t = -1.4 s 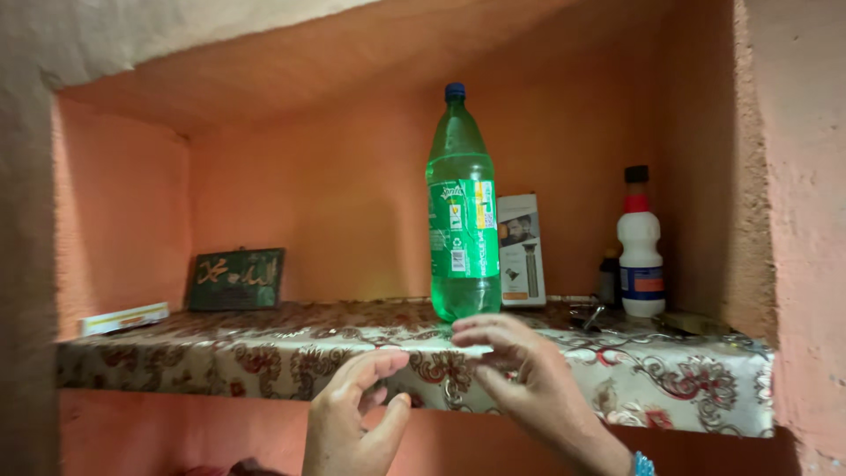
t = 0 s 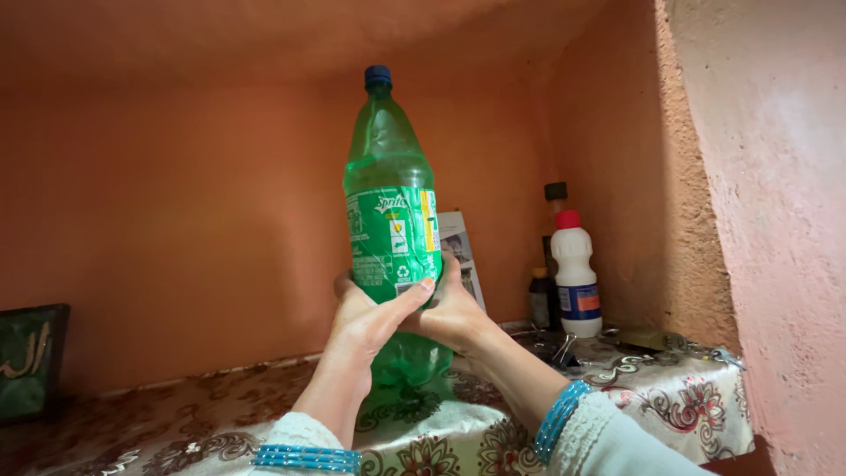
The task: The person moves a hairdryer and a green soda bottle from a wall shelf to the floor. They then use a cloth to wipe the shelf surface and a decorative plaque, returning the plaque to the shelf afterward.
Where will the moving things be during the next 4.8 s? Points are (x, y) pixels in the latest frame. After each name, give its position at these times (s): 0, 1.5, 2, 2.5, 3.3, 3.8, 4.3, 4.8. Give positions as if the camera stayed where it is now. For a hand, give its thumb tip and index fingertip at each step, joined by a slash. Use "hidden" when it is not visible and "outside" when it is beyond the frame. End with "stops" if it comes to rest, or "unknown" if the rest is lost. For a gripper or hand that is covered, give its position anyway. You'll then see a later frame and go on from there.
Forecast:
green Sprite bottle with blue cap: (394, 231) (281, 454) hidden hidden hidden hidden hidden hidden
left hand: (430, 286)/(364, 277) outside/(299, 300) unknown
right hand: (384, 322)/(441, 250) outside/(393, 394) unknown

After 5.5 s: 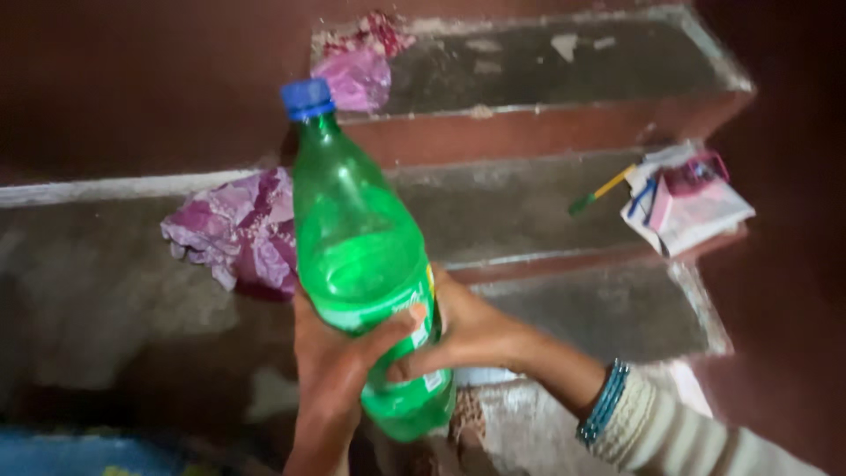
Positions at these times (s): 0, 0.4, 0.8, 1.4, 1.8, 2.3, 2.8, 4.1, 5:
green Sprite bottle with blue cap: (366, 271) (323, 231) (330, 191) (352, 163) (337, 137) (338, 135) (341, 159) (340, 177) (317, 167)
left hand: (418, 311)/(356, 251) (373, 255)/(300, 222) (378, 209)/(300, 171) (397, 176)/(337, 142) (372, 158)/(315, 126) (364, 165)/(311, 133) (354, 184)/(320, 144) (339, 212)/(299, 172) (351, 210)/(339, 202)
right hand: (395, 380)/(384, 256) (359, 317)/(346, 211) (364, 266)/(357, 182) (375, 225)/(365, 152) (355, 190)/(351, 113) (320, 141)/(320, 110) (333, 170)/(351, 129) (344, 202)/(368, 151) (364, 190)/(376, 162)

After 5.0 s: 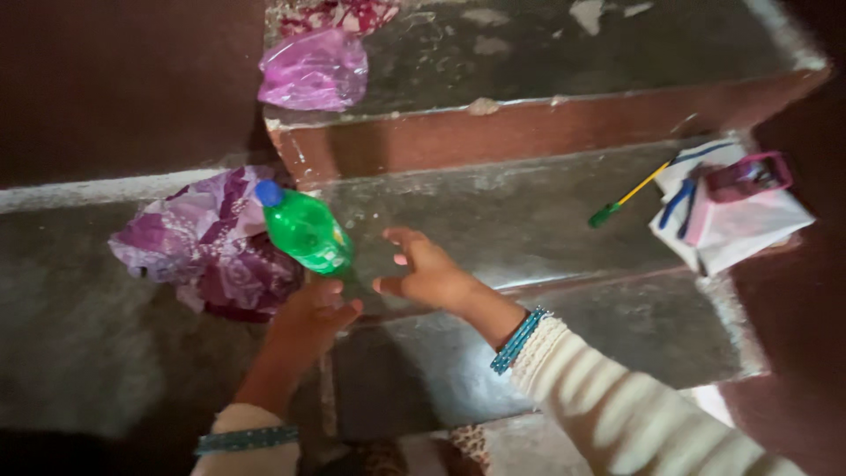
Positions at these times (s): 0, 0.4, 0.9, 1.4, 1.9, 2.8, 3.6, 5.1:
left hand: (357, 308)/(337, 288) (392, 299)/(373, 272) (695, 304)/(654, 263) outside outside unknown
right hand: (376, 288)/(385, 233) (434, 281)/(428, 248) (719, 313)/(701, 273) outside outside unknown

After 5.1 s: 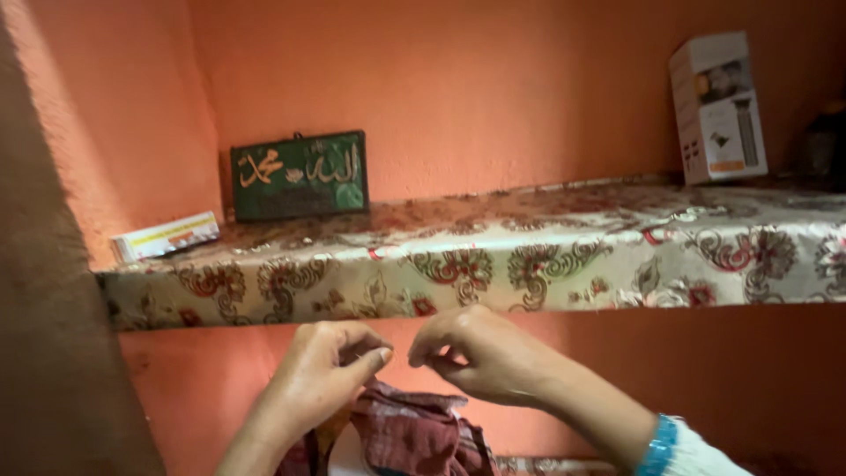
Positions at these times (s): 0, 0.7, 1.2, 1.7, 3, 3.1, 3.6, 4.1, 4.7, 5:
reddish-pink cloth: (410, 434) (407, 450) (401, 432) (621, 404) outside (791, 309) (468, 242) (328, 231) (329, 261) (332, 261)
small white and yellow medicine box with pill strip: (167, 238) (167, 238) (167, 238) (167, 238) (167, 238) (167, 238) (167, 238) (167, 238) (196, 217) (203, 218)
left hand: (383, 353)/(382, 354) (371, 397)/(370, 395) (398, 353)/(399, 334) (546, 360)/(536, 290) (708, 164)/(722, 138) (664, 161)/(687, 132) (379, 143)/(376, 138) (196, 201)/(172, 180) (187, 235)/(181, 227) (189, 238)/(182, 229)
right hand: (436, 363)/(421, 363) (412, 442)/(424, 382) (433, 420)/(425, 386) (631, 333)/(607, 291) (783, 350)/(768, 151) (736, 324)/(738, 142) (448, 174)/(442, 61) (322, 177)/(295, 126) (323, 224)/(307, 194) (318, 223)/(306, 199)

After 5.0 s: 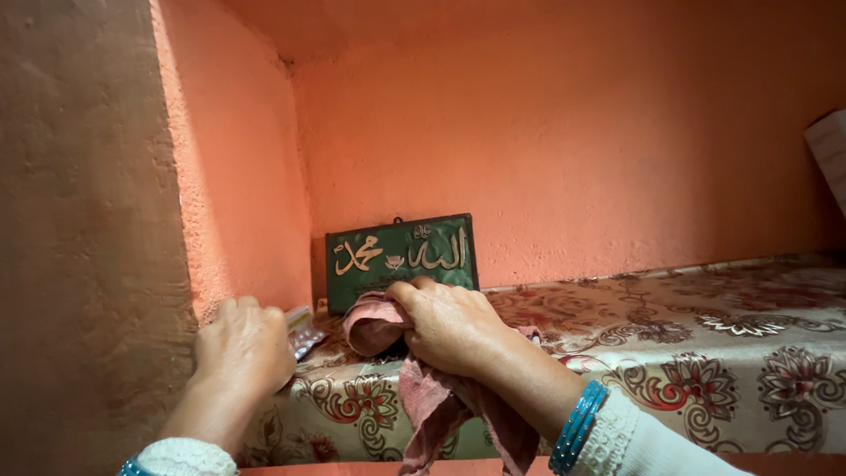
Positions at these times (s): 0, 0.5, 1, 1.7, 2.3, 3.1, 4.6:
reddish-pink cloth: (434, 376) (430, 378) (430, 377) (424, 382) (422, 380) (724, 276) (656, 317)
small white and yellow medicine box with pill strip: (300, 328) (303, 329) (303, 330) (309, 323) (312, 315) (575, 251) (739, 258)
left hand: (276, 342)/(268, 331) (276, 337)/(270, 328) (275, 335)/(271, 327) (305, 347)/(282, 331) (285, 341)/(281, 323) (573, 281)/(554, 259) (546, 268)/(521, 252)
right hand: (413, 329)/(399, 301) (416, 328)/(399, 301) (417, 332)/(403, 304) (414, 330)/(399, 304) (415, 325)/(398, 303) (736, 203)/(756, 144) (621, 239)/(602, 199)

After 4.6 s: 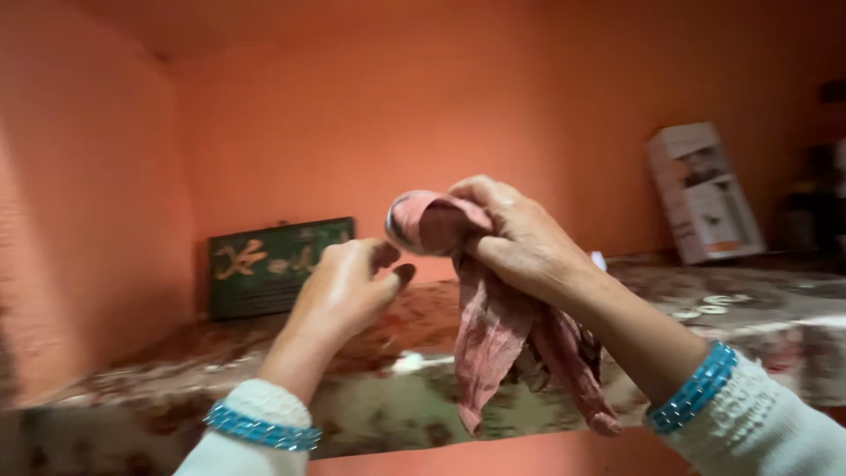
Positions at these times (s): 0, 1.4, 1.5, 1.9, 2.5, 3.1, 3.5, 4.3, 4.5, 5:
reddish-pink cloth: (496, 311) (241, 346) (227, 354) (229, 387) (144, 393) outside (298, 475) (202, 466) (287, 446) (188, 400)
left hand: (406, 267)/(389, 252) (82, 256)/(147, 251) (79, 256)/(144, 249) (76, 259)/(121, 250) outside/(6, 324) outside/(49, 367) (4, 371)/(59, 372) (9, 377)/(59, 374) (11, 373)/(65, 374) (18, 304)/(74, 293)
right hand: (465, 238)/(451, 199) (197, 287)/(201, 296) (172, 337)/(155, 320) (129, 351)/(153, 328) outside outside outside (187, 430)/(127, 449) (256, 394)/(202, 427) (103, 359)/(103, 320)

